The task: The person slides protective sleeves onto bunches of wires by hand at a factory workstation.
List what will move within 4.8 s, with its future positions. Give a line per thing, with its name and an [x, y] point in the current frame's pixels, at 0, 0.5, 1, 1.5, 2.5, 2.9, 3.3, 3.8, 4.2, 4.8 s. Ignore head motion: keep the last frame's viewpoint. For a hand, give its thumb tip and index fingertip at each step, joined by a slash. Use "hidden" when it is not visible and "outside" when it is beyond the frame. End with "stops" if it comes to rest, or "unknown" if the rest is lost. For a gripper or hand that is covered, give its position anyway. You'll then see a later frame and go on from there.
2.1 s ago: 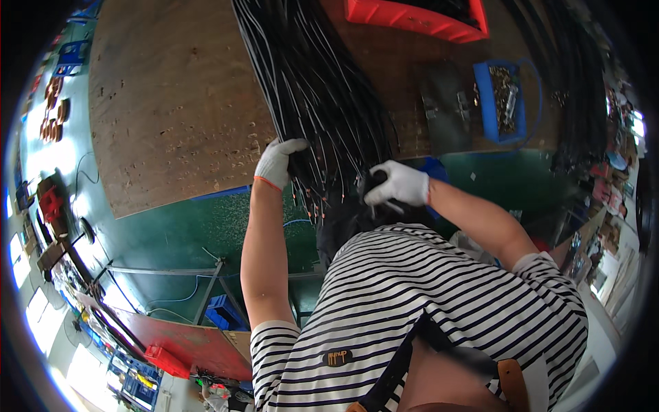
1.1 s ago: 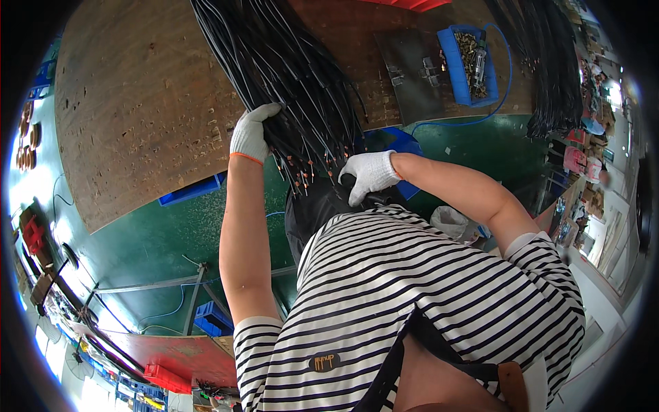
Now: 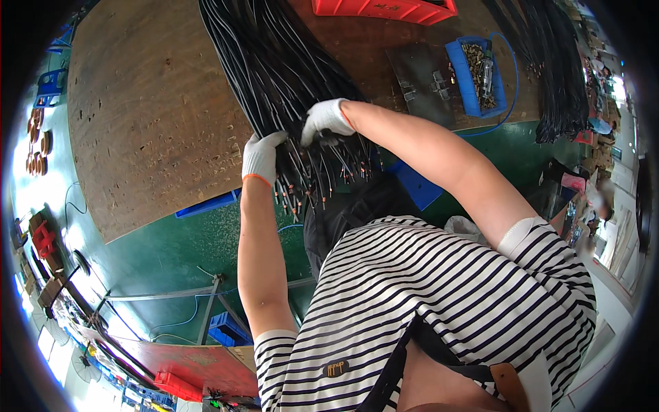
bundle of long black cables: [280, 80] [270, 84] [273, 75] [283, 81] [282, 73] [275, 78] [273, 76] [285, 80] [297, 82] [294, 81]
handful of black protective sleeves: [307, 128] [281, 89] [297, 114] [341, 153] [314, 141] [282, 114] [294, 125] [332, 152] [358, 185] [356, 180]
left hand: [283, 134]/[281, 126] [272, 127]/[279, 126] [279, 133]/[281, 125] [285, 132]/[290, 130] [286, 129]/[288, 126] [264, 135]/[268, 136] [274, 130]/[282, 125] [278, 132]/[283, 132] [284, 126]/[289, 127] [286, 124]/[290, 127]
right hand: [301, 147]/[308, 143] [271, 104]/[278, 95] [277, 131]/[286, 130] [336, 172]/[334, 155] [305, 162]/[304, 156] [268, 120]/[276, 116] [274, 121]/[278, 118] [327, 169]/[322, 155] [357, 202]/[349, 188] [347, 196]/[346, 180]

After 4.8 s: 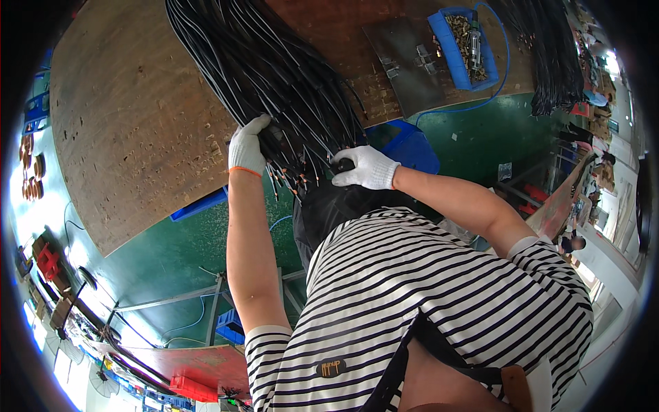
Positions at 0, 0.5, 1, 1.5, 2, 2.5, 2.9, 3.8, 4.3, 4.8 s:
bundle of long black cables: [268, 70] [249, 68] [244, 76] [250, 69] [253, 69] [256, 64] [253, 62] [265, 69] [264, 70] [253, 69]
handful of black protective sleeves: [343, 166] [271, 114] [255, 97] [276, 109] [283, 133] [270, 121] [273, 115] [329, 160] [330, 160] [295, 128]
left hand: [263, 115]/[269, 118] [251, 123]/[256, 120] [250, 126]/[257, 124] [241, 124]/[257, 120] [254, 124]/[261, 122] [254, 116]/[265, 115] [256, 117]/[265, 114] [265, 117]/[271, 115] stops
right hand: [334, 183]/[333, 167] [261, 131]/[265, 124] [243, 105]/[243, 100] [268, 120]/[263, 112] [277, 148]/[271, 131] [259, 141]/[272, 130] [269, 137]/[271, 134] [326, 177]/[313, 154] [330, 175]/[317, 151] [290, 143]/[286, 125]

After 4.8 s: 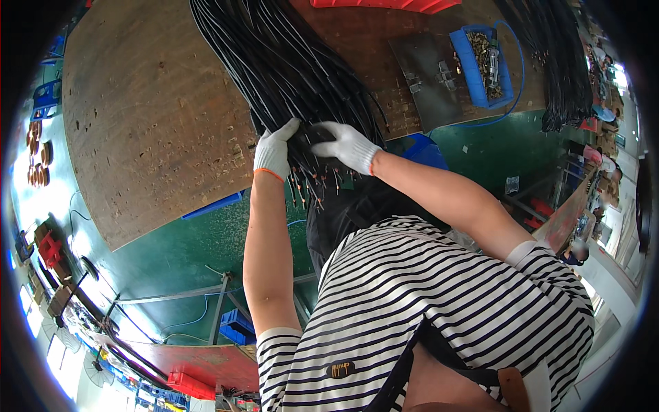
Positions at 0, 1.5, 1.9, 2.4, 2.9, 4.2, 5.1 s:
bundle of long black cables: [280, 74] [292, 73] [296, 70] [293, 68] [287, 74] [276, 79] [296, 72]
handful of black protective sleeves: [319, 136] [345, 156] [366, 168] [366, 169] [354, 167] [310, 106] [365, 168]
left hand: [291, 121]/[294, 119] [282, 120]/[289, 122] [287, 116]/[294, 118] [286, 119]/[292, 120] [289, 120]/[293, 122] [279, 130]/[285, 126] [282, 121]/[287, 121]
right hand: [314, 151]/[310, 132] [338, 165]/[334, 154] [355, 181]/[350, 168] [357, 182]/[352, 171] [345, 178]/[344, 176] [298, 116]/[300, 100] [361, 185]/[354, 167]

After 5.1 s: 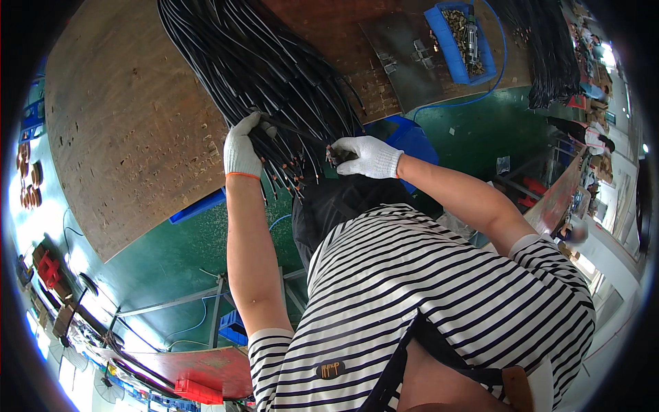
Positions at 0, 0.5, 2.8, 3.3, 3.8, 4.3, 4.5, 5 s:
bundle of long black cables: [263, 64] [263, 63] [233, 52] [234, 51] [233, 51] [236, 54] [237, 54] [250, 62]
handful of black protective sleeves: hidden hidden hidden hidden outside outside outside [331, 100]
left hand: [252, 114]/[258, 113] [252, 115]/[254, 114] [247, 126]/[252, 133] [249, 124]/[255, 129] [249, 120]/[255, 127] stops
right hand: [340, 171]/[331, 154] [337, 159]/[333, 148] outside outside outside outside outside [318, 116]/[311, 100]

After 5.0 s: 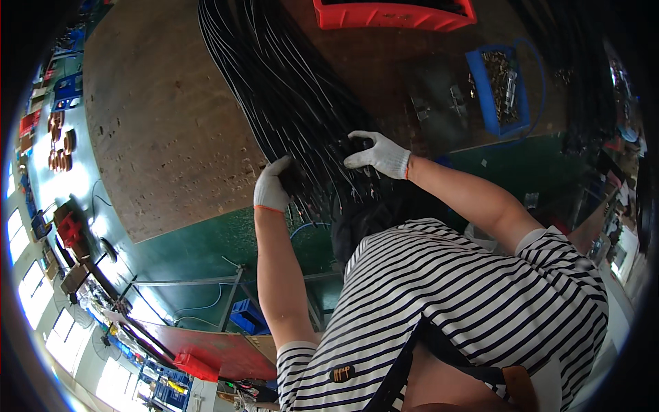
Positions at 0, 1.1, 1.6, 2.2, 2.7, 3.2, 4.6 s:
bundle of long black cables: [286, 98] [298, 101] [291, 100] [270, 108] [275, 110] [282, 108] [285, 105]
handful of black protective sleeves: [358, 147] [389, 194] [364, 201] [289, 114] [299, 153] [338, 161] [330, 177]
left hand: [284, 157]/[290, 159] [286, 144]/[292, 144] [293, 147]/[298, 149] [268, 160]/[275, 160] [276, 157]/[284, 157] [286, 158]/[289, 156] [294, 154]/[295, 154]
right hand: [344, 164]/[341, 142] [381, 216]/[373, 194] [354, 218]/[351, 204] [278, 134]/[287, 116] [288, 170]/[286, 151] [328, 178]/[324, 160] [322, 190]/[324, 179]

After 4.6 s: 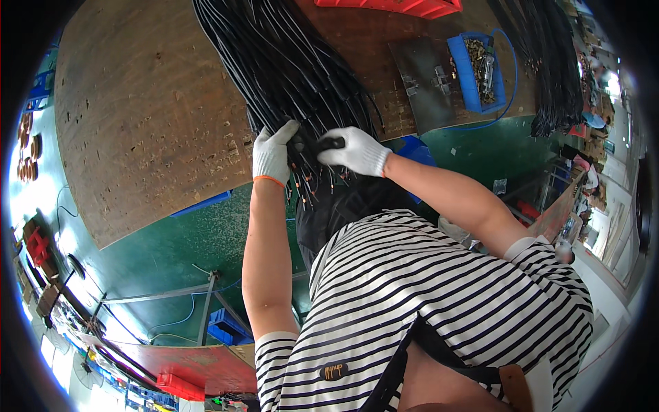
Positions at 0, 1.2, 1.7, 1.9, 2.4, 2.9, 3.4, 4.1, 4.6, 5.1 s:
bundle of long black cables: [286, 68] [290, 68] [300, 72] [302, 70] [299, 67] [285, 66] [279, 74] [291, 73] [295, 67] [293, 63]
handful of black protective sleeves: [329, 145] [314, 127] [373, 165] [375, 168] [360, 173] [310, 113] [295, 104] [335, 158] [348, 169] [343, 161]
right hand: [321, 159]/[321, 149] [308, 141]/[304, 126] [368, 179]/[359, 166] [372, 182]/[363, 169] [355, 187]/[347, 177] [299, 126]/[297, 117] [292, 82]/[288, 98] [333, 172]/[325, 156] [346, 183]/[337, 168] [334, 174]/[327, 162]

